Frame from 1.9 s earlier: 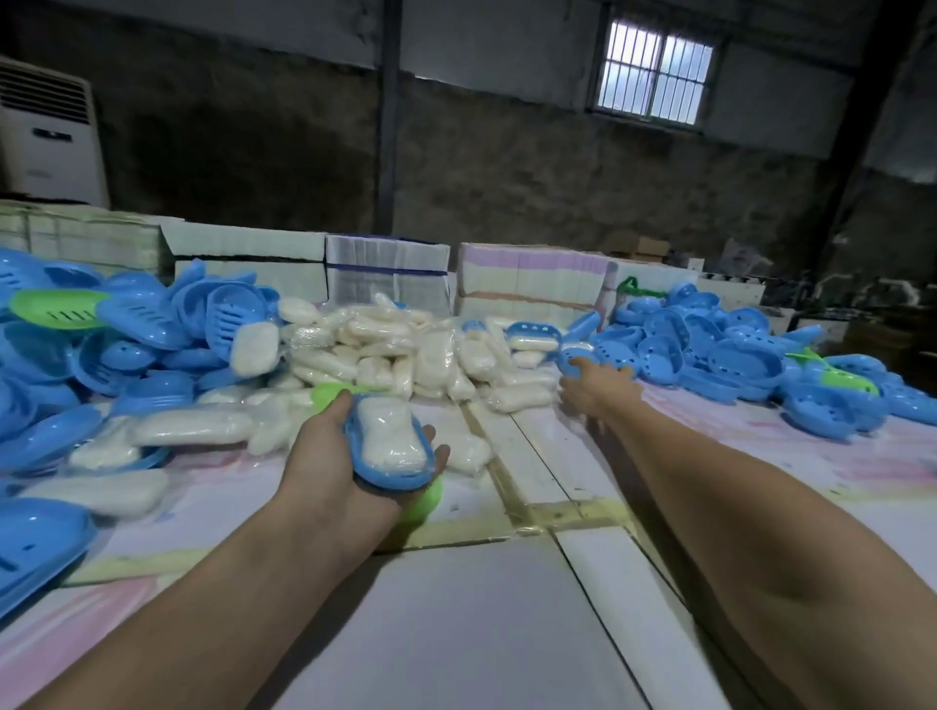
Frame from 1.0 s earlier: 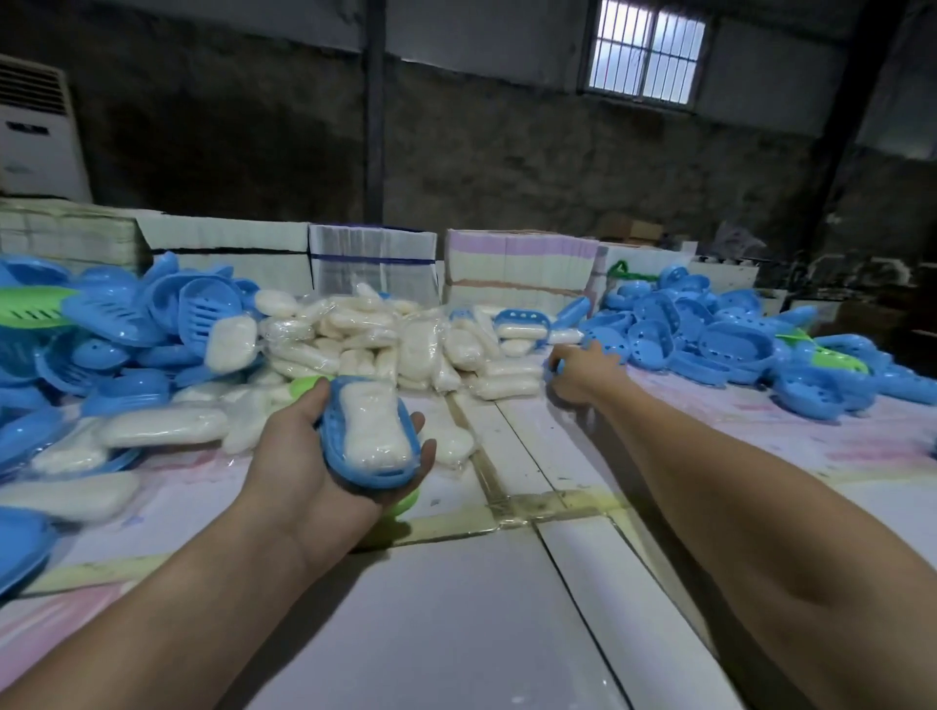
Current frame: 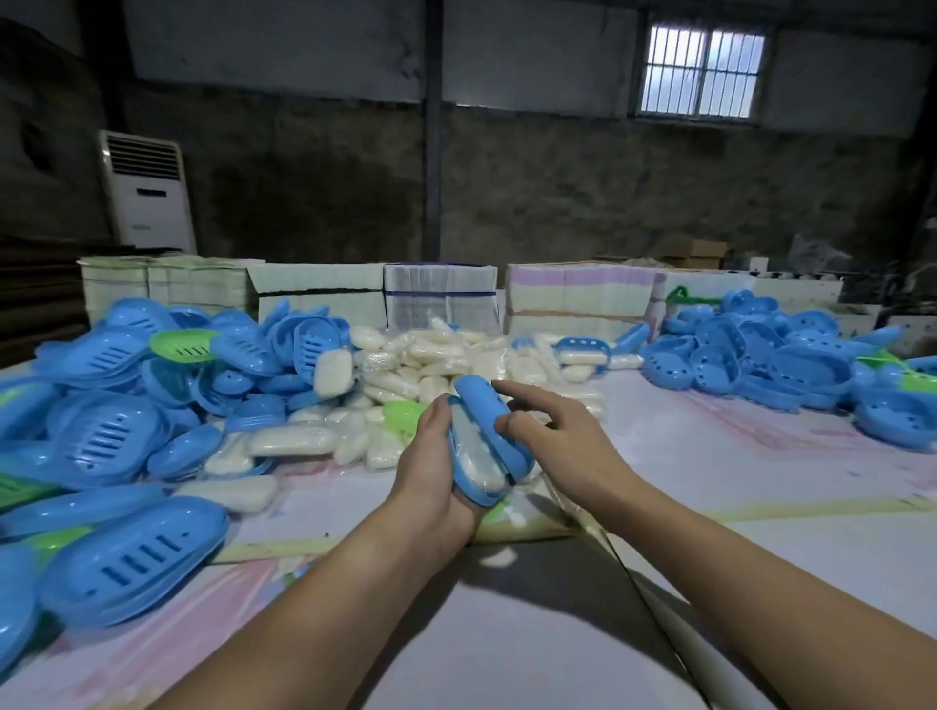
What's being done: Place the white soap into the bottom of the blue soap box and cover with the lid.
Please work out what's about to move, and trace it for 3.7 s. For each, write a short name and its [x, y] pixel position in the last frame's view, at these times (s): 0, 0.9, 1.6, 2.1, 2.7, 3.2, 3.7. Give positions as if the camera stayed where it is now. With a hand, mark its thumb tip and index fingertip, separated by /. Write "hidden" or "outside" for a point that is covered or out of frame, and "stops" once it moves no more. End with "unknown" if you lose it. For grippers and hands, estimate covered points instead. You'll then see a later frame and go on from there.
blue soap box lid: [493, 425] [491, 438] [490, 442] [481, 447] [486, 442] [495, 442] [479, 445]
left hand: [453, 393]/[481, 400] [441, 389]/[492, 406] [435, 395]/[486, 415] [439, 390]/[467, 401] [448, 392]/[480, 402] [451, 399]/[478, 409] [436, 400]/[454, 388]
right hand: [499, 421]/[484, 375] [489, 438]/[478, 376] [488, 431]/[478, 386] [474, 437]/[475, 383] [475, 428]/[482, 381] [482, 421]/[481, 391] [468, 432]/[478, 385]

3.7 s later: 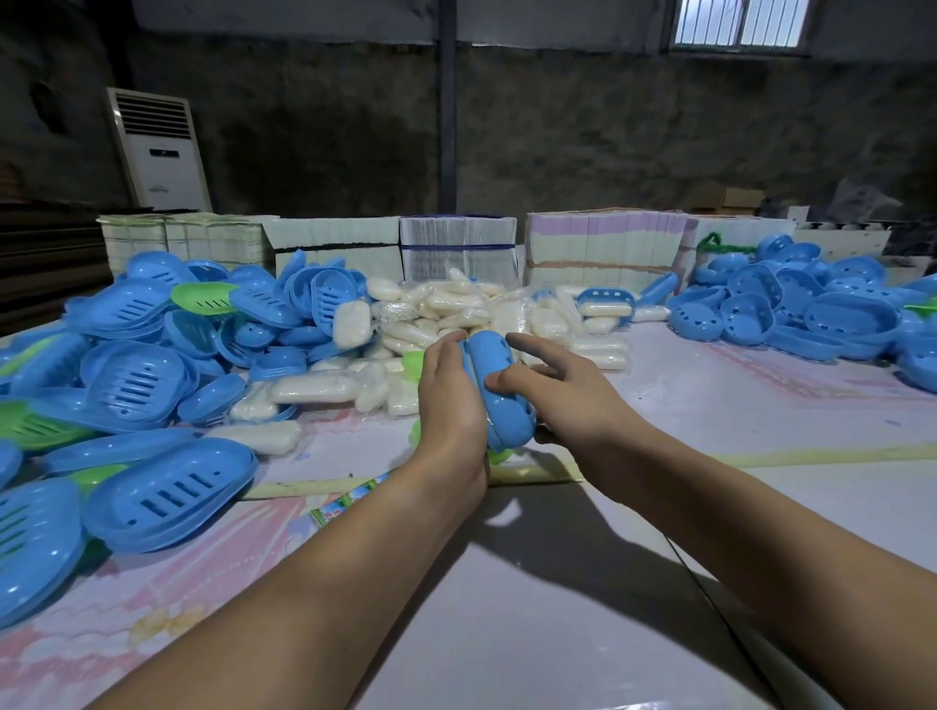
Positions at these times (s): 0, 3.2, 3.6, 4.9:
blue soap box bottom: [485, 398] hidden outside hidden
blue soap box lid: [501, 389] hidden outside hidden

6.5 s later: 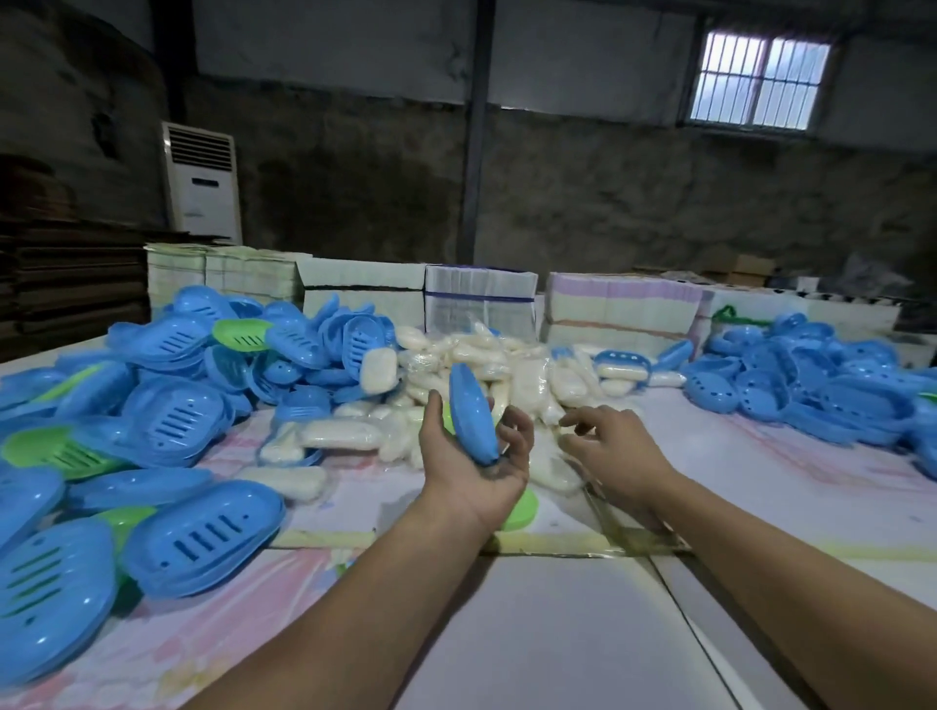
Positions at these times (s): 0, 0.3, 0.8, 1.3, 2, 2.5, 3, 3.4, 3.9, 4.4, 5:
blue soap box bottom: [471, 414] [476, 436] [508, 445] [498, 450] [509, 455] [510, 459] [510, 462] [508, 453] [504, 445] stops
wrapped white soap bar: [553, 470] [545, 460] [521, 430] [506, 440] [518, 449] [520, 453] [522, 457] [517, 447] [512, 437] [504, 421] [501, 418]
blue soap box lid: [712, 391] [712, 391] [712, 391] [712, 391] [712, 391] [710, 385] [682, 402] [674, 436] [607, 399] [531, 427] [541, 425]
left hand: [450, 380]/[501, 400] [431, 375]/[497, 402] [484, 369]/[546, 406] [456, 394]/[535, 413] [473, 397]/[526, 414] unknown
right hand: [561, 437]/[558, 420] [530, 477]/[533, 431] [521, 439]/[505, 410] [526, 433]/[516, 420] [653, 418]/[661, 397] [694, 402]/[699, 388] [663, 414]/[666, 406] [655, 449]/[673, 422] [609, 409]/[614, 372] [529, 445]/[531, 385] [537, 444]/[537, 382]

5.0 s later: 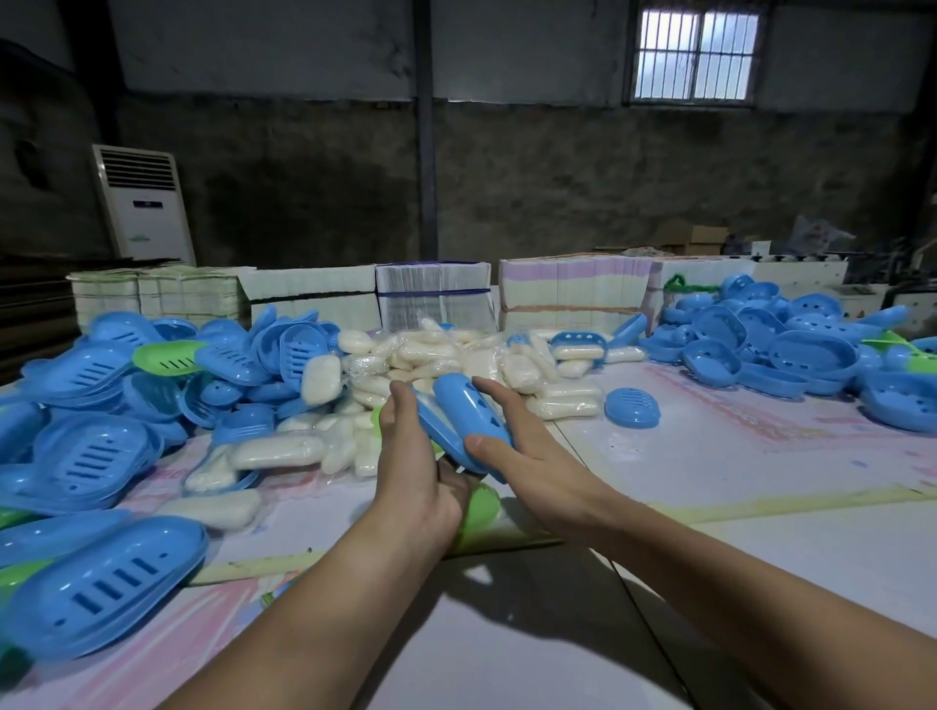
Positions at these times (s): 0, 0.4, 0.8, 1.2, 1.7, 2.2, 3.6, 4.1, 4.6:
blue soap box bottom: [447, 435] [456, 438] [464, 436] [490, 438] [489, 438] [484, 429] hidden outside hidden
blue soap box lid: [473, 417] [472, 428] [471, 431] [494, 437] [492, 437] [494, 430] hidden outside hidden
left hand: [404, 376]/[436, 385] [425, 378]/[442, 378] [430, 376]/[467, 384] [462, 383]/[469, 368] [464, 379]/[469, 360] [447, 362]/[515, 374] unknown
right hand: [466, 438]/[461, 372] [466, 444]/[460, 371] [467, 438]/[462, 371] [486, 423]/[483, 370] [486, 421]/[485, 368] [479, 430]/[486, 355] unknown

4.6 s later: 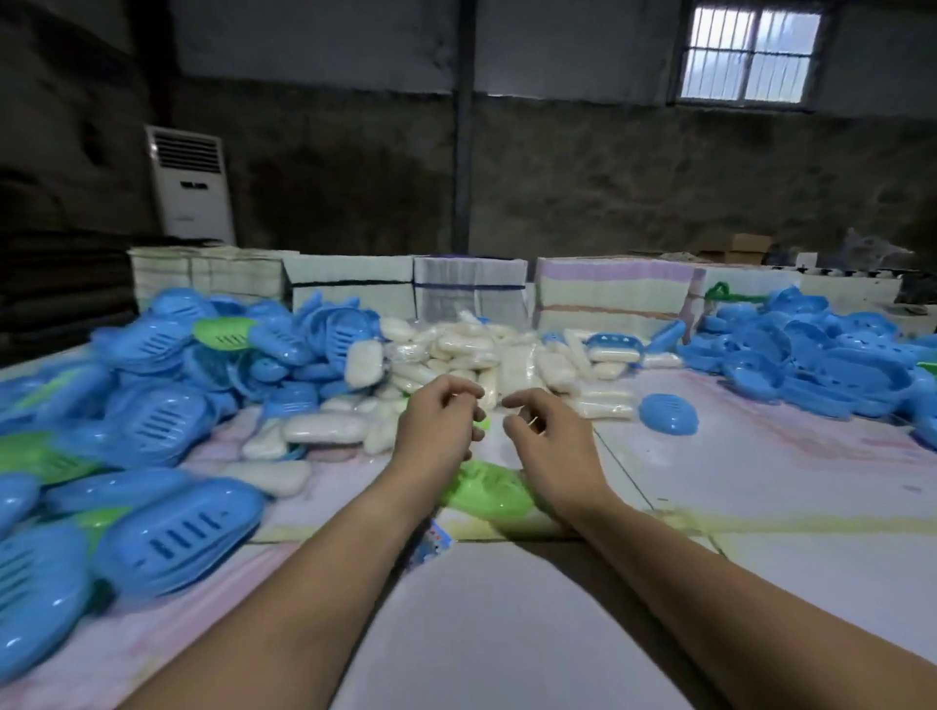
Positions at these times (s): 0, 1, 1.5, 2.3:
blue soap box bottom: hidden hidden [346, 377] [368, 388]
left hand: [463, 404]/[486, 397] [290, 382]/[280, 378] [341, 388]/[340, 368] [340, 353]/[359, 345]
right hand: [512, 426]/[499, 410] [483, 444]/[470, 435] [458, 458]/[449, 435] [419, 455]/[419, 413]

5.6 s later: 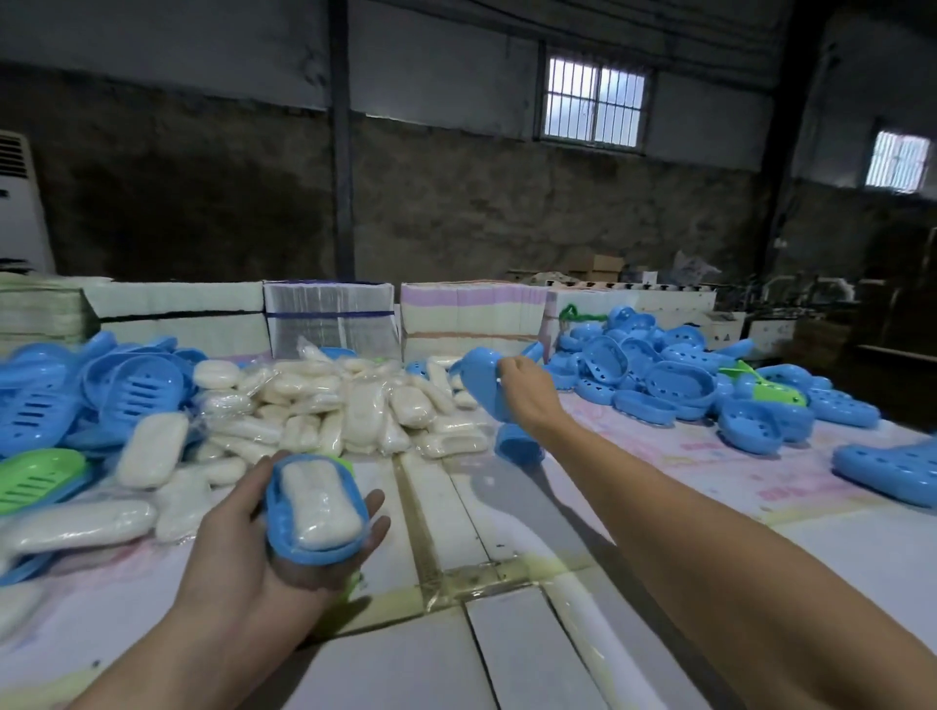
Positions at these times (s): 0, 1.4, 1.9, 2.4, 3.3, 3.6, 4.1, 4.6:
blue soap box bottom: [315, 512] [302, 514] [310, 514] [315, 537] [323, 542] [325, 546] [313, 524] [322, 538]
wrapped white soap bar: [321, 502] [296, 494] [309, 509] [309, 530] hidden hidden [320, 515] hidden
blue soap box lid: [486, 382] [297, 517] [309, 516] [310, 547] [310, 556] [313, 561] [323, 529] [307, 554]
left hand: [282, 453]/[326, 458] [279, 450]/[311, 437] [290, 447]/[317, 434] [311, 454]/[325, 439] [305, 463]/[318, 431] [309, 460]/[325, 438] [299, 448]/[321, 450] [300, 463]/[305, 428]
right hand: [502, 368]/[501, 386] [287, 471]/[342, 438] [313, 453]/[346, 442] [320, 461]/[349, 484] [304, 462]/[334, 511] [304, 469]/[338, 520] [318, 446]/[346, 512] [301, 462]/[326, 490]

